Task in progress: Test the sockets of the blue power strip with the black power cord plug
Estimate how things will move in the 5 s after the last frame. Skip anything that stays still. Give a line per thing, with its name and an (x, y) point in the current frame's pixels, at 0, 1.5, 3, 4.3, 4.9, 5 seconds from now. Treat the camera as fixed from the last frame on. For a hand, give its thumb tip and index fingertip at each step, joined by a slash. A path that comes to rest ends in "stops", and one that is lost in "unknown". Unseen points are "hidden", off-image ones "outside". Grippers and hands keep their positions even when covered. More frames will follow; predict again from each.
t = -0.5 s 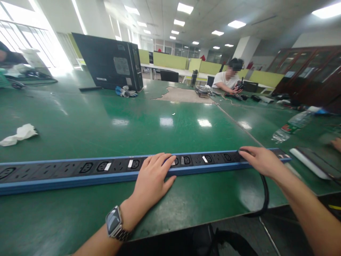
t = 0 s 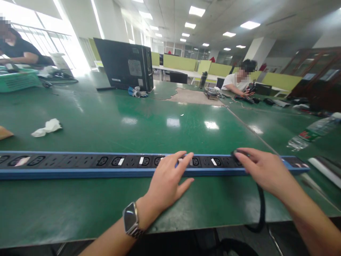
black power cord plug: (236, 155) (168, 160) (242, 147) (250, 157) (131, 155) (127, 155)
left hand: (192, 177)/(194, 155) (173, 161)/(171, 152) (181, 172)/(181, 157) (184, 176)/(185, 155) (129, 164)/(131, 153) (127, 166)/(133, 154)
right hand: (234, 154)/(231, 152) (208, 161)/(207, 157) (240, 151)/(238, 145) (243, 154)/(244, 155) (209, 163)/(210, 158) (209, 162)/(209, 158)

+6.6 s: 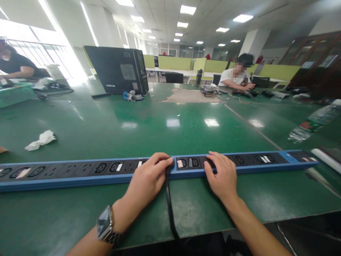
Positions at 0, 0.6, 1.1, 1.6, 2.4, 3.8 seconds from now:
black power cord plug: (170, 164) (210, 161) (211, 162) (258, 136) (243, 144) (169, 164)
left hand: (165, 168)/(175, 162) (192, 173)/(196, 163) (180, 167)/(181, 162) (180, 166)/(181, 160) (186, 167)/(186, 149) (175, 167)/(176, 157)
right hand: (207, 164)/(206, 158) (213, 168)/(210, 159) (212, 160)/(211, 159) (256, 140)/(258, 132) (240, 146)/(239, 142) (215, 164)/(213, 161)

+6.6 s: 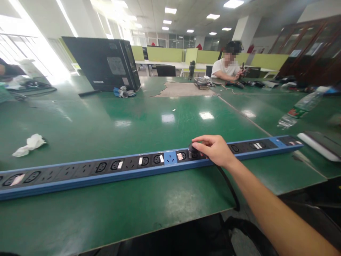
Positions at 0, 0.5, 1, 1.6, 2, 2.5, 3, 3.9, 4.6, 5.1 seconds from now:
black power cord plug: (194, 149) (178, 144) (177, 145) (179, 144) (177, 145) (177, 146) (176, 140) (171, 138) (168, 145) (144, 142)
right hand: (193, 144)/(191, 142) (177, 139)/(175, 141) (176, 139)/(174, 141) (176, 139)/(174, 141) (176, 140)/(174, 141) (176, 140)/(174, 141) (175, 134)/(173, 135) (171, 132)/(169, 134) (166, 140)/(169, 140) (172, 141)/(174, 141)

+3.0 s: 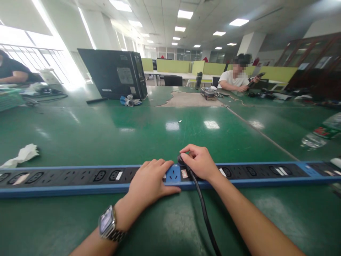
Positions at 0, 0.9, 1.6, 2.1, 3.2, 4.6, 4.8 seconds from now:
black power cord plug: (182, 160) (177, 157) (173, 167) (146, 164) (170, 180) stops
left hand: (179, 190)/(173, 166) (174, 186)/(169, 162) (179, 195)/(170, 151) (150, 171)/(145, 156) (174, 189)/(172, 177) (175, 189)/(174, 177) (170, 199)/(175, 176)
right hand: (183, 155)/(180, 156) (177, 153)/(175, 154) (172, 165)/(175, 163) (179, 165)/(181, 165) (194, 150)/(185, 161) (185, 159)/(187, 170) (184, 161)/(185, 168)

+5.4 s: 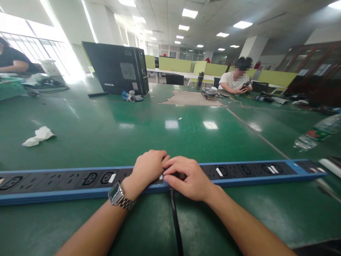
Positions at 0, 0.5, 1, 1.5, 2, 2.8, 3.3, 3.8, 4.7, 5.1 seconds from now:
black power cord plug: (172, 174) (171, 174) (208, 153) (215, 171) (214, 171) (279, 154) (261, 167) (253, 163) (207, 170) (45, 164)
left hand: (168, 158)/(164, 165) (169, 157)/(166, 164) (169, 157)/(165, 163) (170, 157)/(166, 163) (170, 157)/(166, 163) (170, 157)/(165, 163) (170, 157)/(165, 163) (170, 157)/(166, 163) (193, 176)/(198, 153) (75, 169)/(42, 150)
right hand: (166, 180)/(164, 179) (200, 158)/(195, 159) (210, 153)/(202, 144) (217, 166)/(213, 160) (214, 168)/(213, 162) (280, 158)/(265, 148) (256, 166)/(254, 164) (246, 151)/(246, 151) (220, 180)/(213, 156) (224, 163)/(225, 158)

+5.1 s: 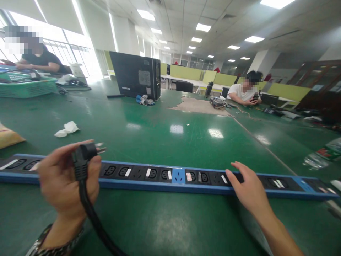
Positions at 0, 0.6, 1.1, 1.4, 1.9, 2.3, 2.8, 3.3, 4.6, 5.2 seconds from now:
black power cord plug: (86, 151) (136, 171) (177, 170) (180, 175) (175, 168) (179, 170) (180, 174) (213, 151) (276, 179) (273, 180)
left hand: (107, 158)/(88, 140) (131, 172)/(136, 158) (179, 175)/(181, 166) (177, 179)/(186, 170) (178, 173)/(178, 165) (177, 173)/(181, 166) (176, 181)/(185, 163) (174, 191)/(184, 167) stops
right hand: (230, 171)/(231, 166) (229, 176)/(228, 171) (229, 175)/(227, 171) (229, 175)/(227, 171) (229, 175)/(227, 170) (229, 175)/(228, 170) (236, 176)/(232, 174) (216, 157)/(203, 169) (283, 176)/(286, 196) (277, 175)/(286, 198)

